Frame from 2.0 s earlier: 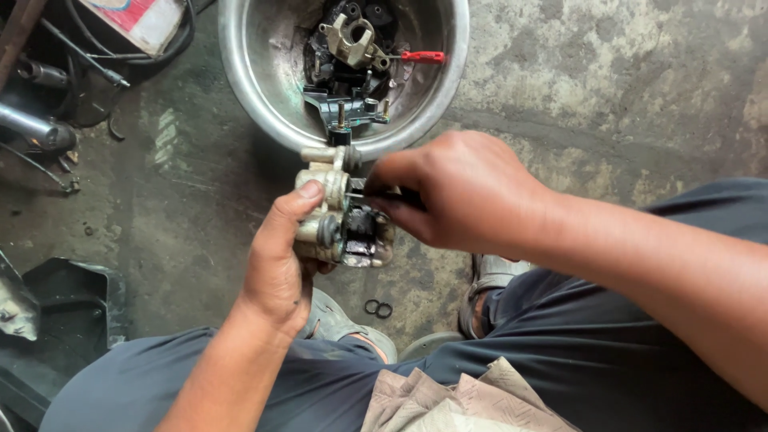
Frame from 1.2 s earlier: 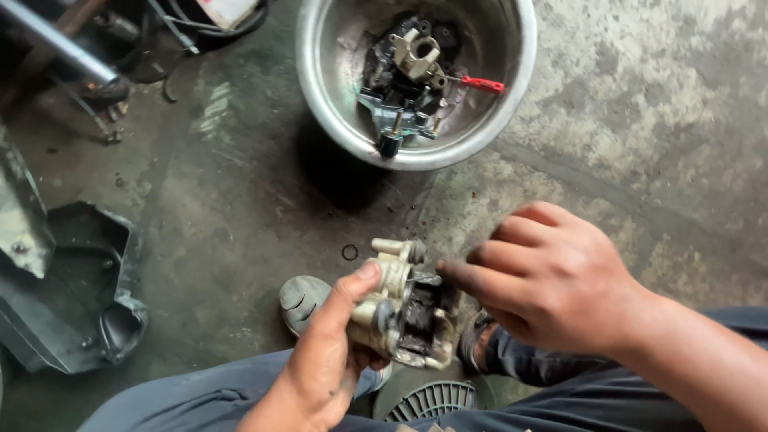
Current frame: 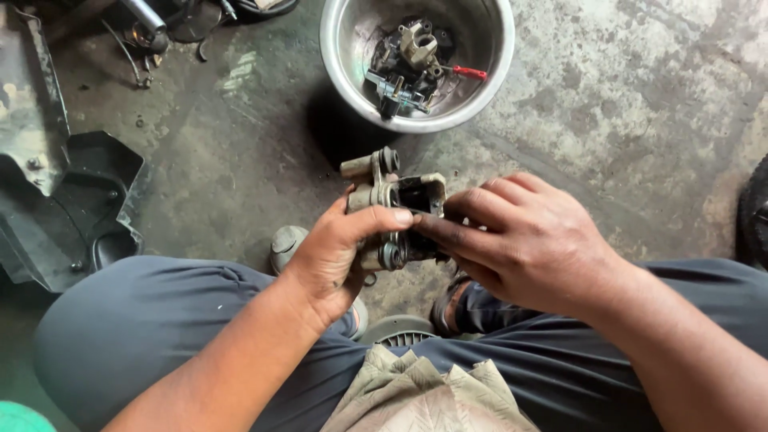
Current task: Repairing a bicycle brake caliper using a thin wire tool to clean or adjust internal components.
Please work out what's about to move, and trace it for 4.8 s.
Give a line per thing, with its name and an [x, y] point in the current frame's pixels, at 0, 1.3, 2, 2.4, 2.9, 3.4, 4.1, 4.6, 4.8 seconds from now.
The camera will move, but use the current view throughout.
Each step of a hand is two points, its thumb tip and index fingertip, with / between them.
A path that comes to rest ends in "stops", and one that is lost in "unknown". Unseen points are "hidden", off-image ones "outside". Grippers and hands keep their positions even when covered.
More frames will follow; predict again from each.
thin bent wire tool: hidden [418, 245] [413, 226] [410, 229] [416, 221] [415, 230] [410, 226] [402, 246] [398, 254]
left hand: [399, 213]/[403, 189] [386, 227]/[390, 167] [365, 159]/[379, 158] [360, 150]/[373, 155] [368, 151]/[382, 157] [367, 154]/[375, 156] [380, 166]/[384, 165] [412, 227]/[387, 193] [407, 230]/[385, 198]
right hand: [452, 258]/[421, 221] [436, 286]/[414, 291] [438, 262]/[432, 263] [438, 269]/[435, 270] [441, 262]/[439, 265] [449, 276]/[442, 285] [435, 255]/[437, 257] [429, 291]/[419, 275] [438, 300]/[411, 281]

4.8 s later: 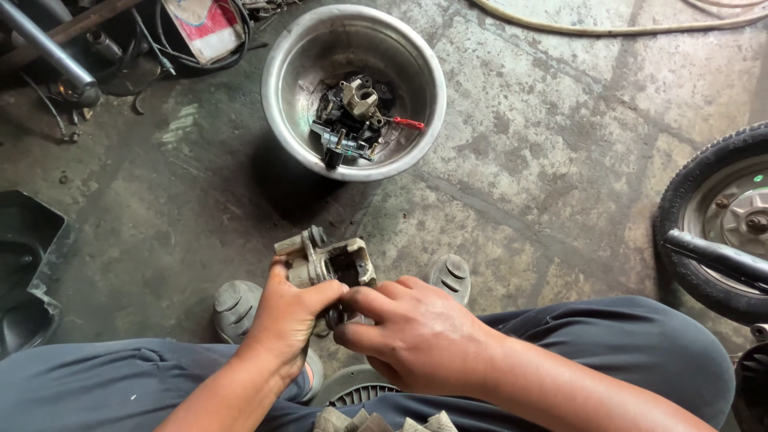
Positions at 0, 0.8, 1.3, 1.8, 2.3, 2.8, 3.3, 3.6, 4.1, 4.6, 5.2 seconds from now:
metal brake caliper: [328, 270] [311, 282] [311, 276] [313, 264] [325, 249] [347, 251] [300, 215] [304, 158] [328, 212] [346, 213] [341, 211]
thin bent wire tool: [333, 312] [324, 339] [326, 334] [327, 327] [334, 311] [357, 321] [324, 297] [355, 207] [357, 221] [367, 229] [367, 238]
left hand: [343, 285]/[322, 253] [312, 284]/[300, 238] [312, 275]/[300, 232] [309, 273]/[300, 234] [325, 260]/[322, 217] [349, 259]/[346, 206] [312, 235]/[321, 185] [332, 171]/[307, 135] [272, 180]/[317, 167] [304, 180]/[338, 173] [295, 178]/[344, 174]
right hand: [372, 357]/[343, 341] [546, 404]/[526, 341] [470, 346]/[466, 320] [504, 335]/[497, 311] [482, 360]/[474, 336] [477, 302]/[457, 244] [438, 326]/[426, 254] [352, 231]/[358, 222] [377, 234]/[395, 243] [384, 247]/[398, 244] [413, 235]/[389, 215]

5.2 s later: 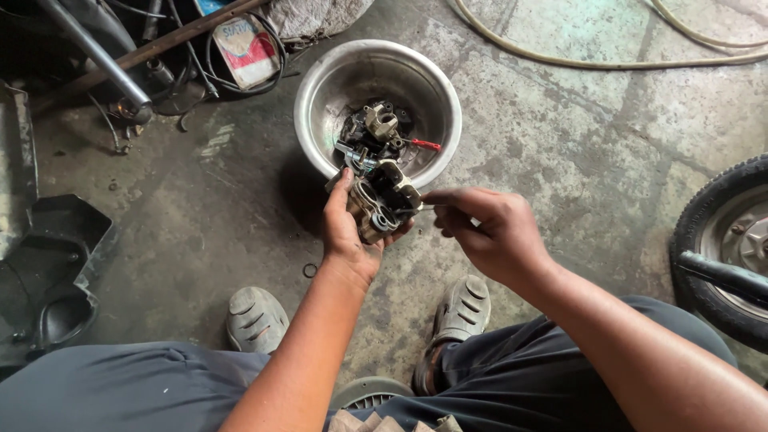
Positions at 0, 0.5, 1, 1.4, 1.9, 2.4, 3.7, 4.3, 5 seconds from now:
thin bent wire tool: [403, 219] [402, 226] [424, 221] hidden hidden hidden hidden [419, 216] hidden
left hand: [341, 170]/[381, 170] [362, 165]/[384, 172] [377, 166]/[389, 170] [375, 165]/[393, 179] stops
right hand: [443, 216]/[424, 197] [434, 236]/[412, 222] [427, 236]/[398, 217] [433, 227]/[404, 209] [424, 226]/[406, 216] [426, 228]/[402, 211] [417, 223]/[401, 214] [417, 225]/[397, 213] [422, 215]/[399, 201]

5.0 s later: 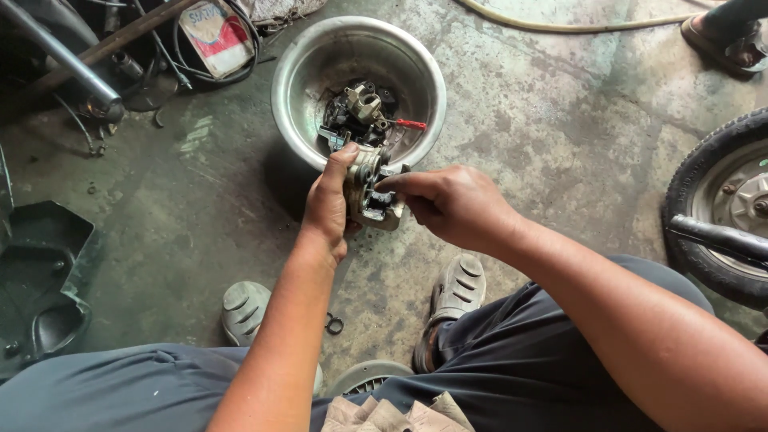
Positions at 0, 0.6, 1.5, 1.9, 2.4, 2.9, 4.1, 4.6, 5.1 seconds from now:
metal brake caliper: [372, 188] [373, 186] [377, 187] [378, 186] [379, 188] [379, 194] [380, 198] stops
right hand: [406, 199]/[382, 186] [400, 204]/[381, 186] [401, 197]/[390, 188] [401, 194]/[389, 191] [403, 195]/[391, 192] [401, 191]/[388, 189] [397, 191]/[392, 188] [402, 177]/[391, 184] [408, 167]/[396, 176]

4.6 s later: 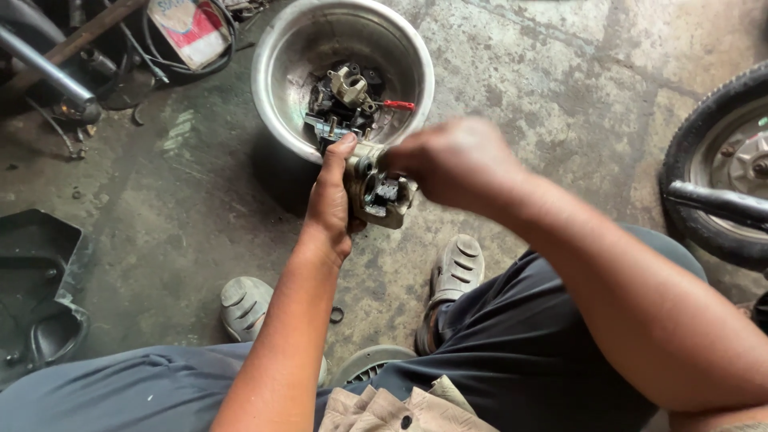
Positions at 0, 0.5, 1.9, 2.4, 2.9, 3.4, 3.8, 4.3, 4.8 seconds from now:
metal brake caliper: [378, 186] [378, 187] [383, 189] [382, 187] [378, 187] [382, 186] [379, 181] [377, 174] [376, 168]
right hand: [394, 163]/[384, 171] [400, 152]/[388, 162] [399, 170]/[397, 167] [412, 160]/[404, 177] [404, 167]/[404, 177] [407, 174]/[408, 179] [402, 184]/[397, 190] [404, 192]/[406, 195] [403, 212]/[394, 209]

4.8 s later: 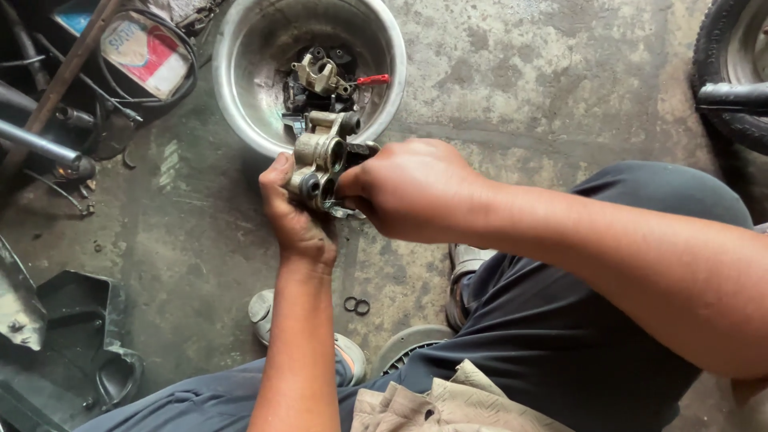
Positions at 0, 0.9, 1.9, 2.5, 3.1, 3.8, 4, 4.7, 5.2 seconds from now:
metal brake caliper: [326, 163] [310, 168] [268, 221] [274, 244] [277, 249] [284, 248] [291, 251] [287, 251] [295, 252]
thin bent wire tool: hidden hidden [337, 170] [367, 236] [333, 283] [341, 283] [337, 287] [346, 301] [345, 296]
left hand: [277, 156]/[305, 140] [253, 149]/[291, 130] [224, 191]/[254, 184] [233, 219]/[270, 212] [243, 224]/[275, 218] [256, 220]/[280, 217] [262, 219]/[285, 218] [269, 225]/[283, 210] [289, 231]/[288, 212]
right hand: [359, 207]/[350, 205] [349, 196]/[328, 186] [361, 156]/[343, 166] [379, 246]/[358, 254] [362, 312]/[360, 311] [359, 313]/[383, 309] [357, 319]/[387, 316] [360, 317]/[409, 351] [353, 317]/[406, 341]

